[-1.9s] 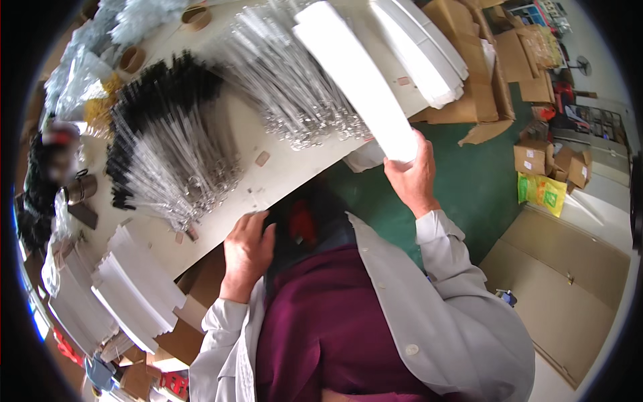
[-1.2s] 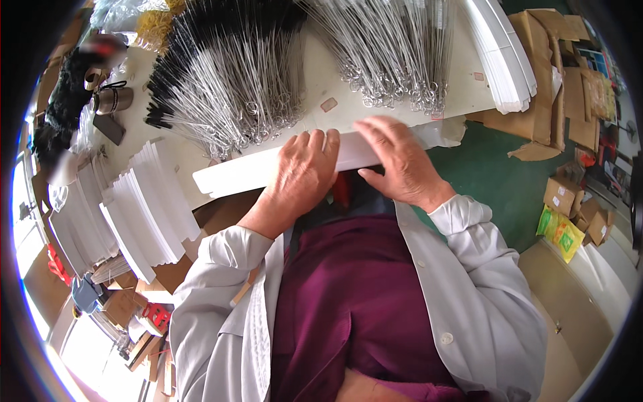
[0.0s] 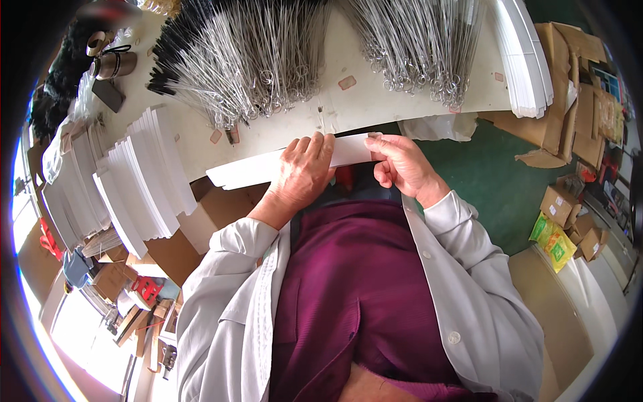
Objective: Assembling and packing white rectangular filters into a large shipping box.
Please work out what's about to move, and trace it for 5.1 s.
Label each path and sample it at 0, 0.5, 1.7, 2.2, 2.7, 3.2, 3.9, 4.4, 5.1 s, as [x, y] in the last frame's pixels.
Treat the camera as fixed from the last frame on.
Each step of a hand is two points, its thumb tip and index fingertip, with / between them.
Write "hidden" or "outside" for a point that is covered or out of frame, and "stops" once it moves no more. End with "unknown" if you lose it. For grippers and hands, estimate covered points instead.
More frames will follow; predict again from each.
long white cardboard box: [291, 163] [286, 169] [304, 184] [335, 207] [341, 186] [340, 178] [339, 178] [331, 174] [296, 172]
left hand: [327, 169]/[330, 133] [338, 169]/[337, 138] [327, 192]/[320, 176] [340, 213]/[333, 215] [332, 192]/[321, 199] [320, 187]/[311, 187] [303, 185]/[300, 185] [277, 189]/[274, 189] [332, 172]/[315, 167]
right hand: [369, 139]/[365, 150] [353, 164]/[343, 130] [354, 180]/[352, 168] [352, 193]/[368, 197] [337, 165]/[356, 176] [345, 148]/[365, 159] [323, 155]/[346, 163] [368, 133]/[393, 144] [330, 128]/[351, 129]

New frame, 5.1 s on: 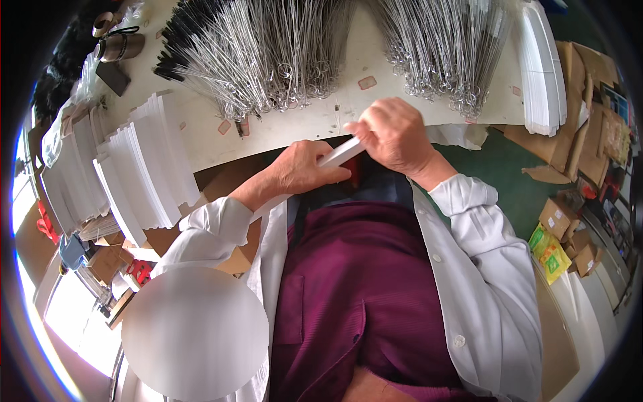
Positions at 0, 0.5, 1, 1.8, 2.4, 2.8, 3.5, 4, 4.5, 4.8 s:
long white cardboard box: [309, 171] [299, 174] [303, 183] [311, 189] [318, 189] [321, 190] [317, 196] [316, 194] [311, 191] [302, 193]
left hand: [346, 174]/[328, 166] [340, 166]/[315, 148] [340, 178]/[315, 153] [352, 181]/[338, 146] [351, 179]/[335, 156] [352, 179]/[331, 149] [349, 188]/[334, 165] [346, 184]/[330, 160] [339, 180]/[324, 163] [335, 185]/[315, 157]
right hand: [349, 130]/[371, 132] [358, 151]/[363, 130] [356, 155]/[360, 137] [351, 166]/[353, 166] [348, 172]/[346, 153] [341, 168]/[343, 164] [351, 159]/[355, 166] [342, 166]/[345, 160] [336, 175]/[335, 153] [343, 160]/[340, 145]

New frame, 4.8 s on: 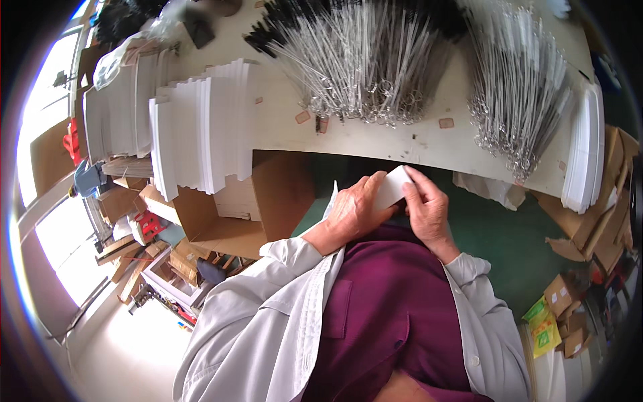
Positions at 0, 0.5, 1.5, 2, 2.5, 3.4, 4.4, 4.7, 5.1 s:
long white cardboard box: [364, 203] [269, 149] [266, 124] stops
bunch of black-bristled wire brushes: hidden hidden [281, 56] [229, 43] [317, 64] [524, 149] [517, 139] [516, 124] [512, 114]
bunch of white-bristled wire brushes: hidden hidden hidden hidden hidden hidden hidden [501, 103] [509, 133]
left hand: [391, 205]/[381, 174] [281, 121]/[257, 121] [309, 78]/[305, 79] [207, 56]/[210, 58] [324, 166]/[310, 175] [444, 201]/[439, 199] [488, 151]/[491, 147] [492, 159]/[494, 155] [495, 192]/[499, 189]
right hand: [407, 184]/[407, 170] [400, 184]/[396, 182] [400, 175]/[398, 175] [341, 99]/[338, 94] [355, 50]/[290, 85] [520, 155]/[498, 143] [514, 148]/[498, 145] [515, 127]/[498, 125] [512, 113]/[495, 110]

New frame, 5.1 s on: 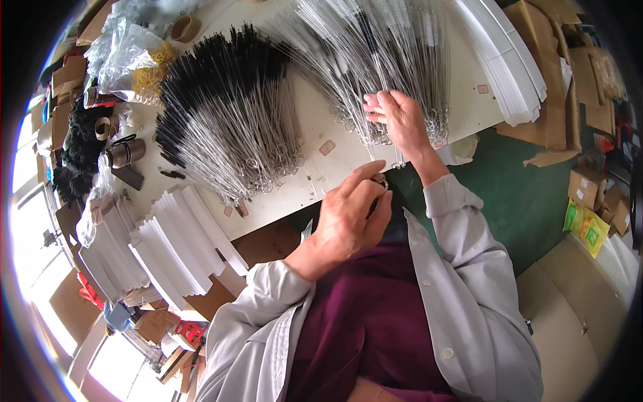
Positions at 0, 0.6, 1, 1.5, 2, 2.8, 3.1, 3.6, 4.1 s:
long white cardboard box: [213, 231] [213, 231] [213, 231] [213, 231] [213, 231] [213, 231] [212, 227] [169, 249] [165, 243]
bunch of black-bristled wire brushes: [386, 90] [359, 98] [289, 174] [304, 188] [310, 193] [325, 191] [320, 200] [308, 220] [303, 238]
bunch of white-bristled wire brushes: [362, 131] [288, 218] [291, 209] [296, 206] [303, 203] [325, 195] [320, 203] [308, 224] [303, 243]
left hand: [383, 195]/[380, 192] [221, 236]/[231, 238] [213, 206]/[227, 216] [231, 188]/[234, 189] [231, 180]/[230, 180] [241, 236]/[217, 237] [240, 238]/[225, 241] [192, 234]/[196, 223] [179, 221]/[186, 205]
right hand: [382, 91]/[369, 99] [361, 105]/[350, 105] [299, 185]/[301, 202] [312, 200]/[312, 212] [320, 204]/[322, 214] [331, 199]/[342, 212] [325, 205]/[336, 217] [310, 228]/[328, 234] [309, 249]/[332, 256]

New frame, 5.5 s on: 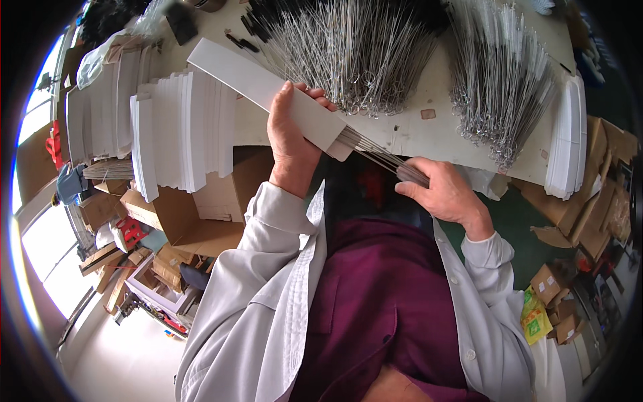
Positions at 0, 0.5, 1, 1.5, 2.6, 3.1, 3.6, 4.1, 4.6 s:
long white cardboard box: [271, 95] [318, 94] [335, 160] [347, 180] [360, 189] [363, 186] [368, 186] [371, 189] [373, 194]
bunch of white-bristled wire brushes: [376, 159] [386, 160] [396, 161] [407, 163] hidden hidden hidden hidden hidden
left hand: [288, 86]/[305, 88] [342, 98]/[364, 105] [370, 183]/[383, 142] [375, 185]/[369, 154] [387, 193]/[370, 170] [390, 192]/[378, 147] [390, 194]/[385, 156] [390, 196]/[385, 160] [391, 195]/[384, 164]
right hand: [397, 183]/[405, 175] [383, 135]/[384, 144] [385, 165]/[397, 164] [425, 152]/[415, 142] [400, 160]/[401, 152] [413, 170]/[402, 161] [401, 174]/[396, 163] [399, 174]/[395, 172] [394, 176]/[396, 175]

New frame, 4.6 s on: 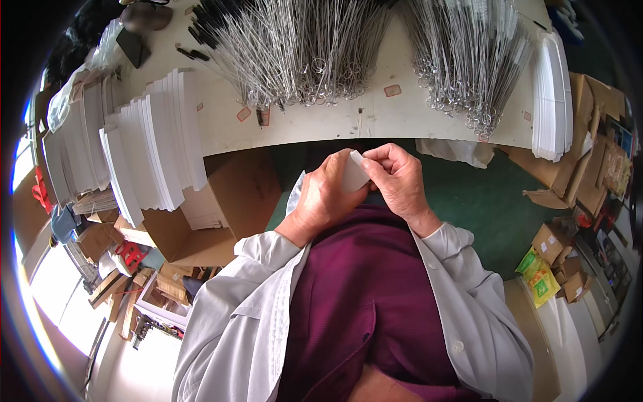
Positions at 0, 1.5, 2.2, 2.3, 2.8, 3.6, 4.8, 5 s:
long white cardboard box: [334, 189] [328, 188] [316, 191] [299, 183] [149, 172] hidden hidden hidden
left hand: [364, 181]/[352, 151] [355, 180]/[343, 150] [321, 197]/[317, 179] [298, 192]/[293, 179] [153, 180]/[147, 179] [197, 148]/[190, 147] [269, 148]/[250, 148] [262, 150]/[244, 151]
right hand: [363, 162]/[366, 161] [351, 177]/[352, 149] [368, 138]/[363, 122] [361, 135]/[355, 123] [381, 109]/[384, 107] [368, 116]/[372, 114] [419, 117]/[422, 118] [383, 107]/[389, 107]

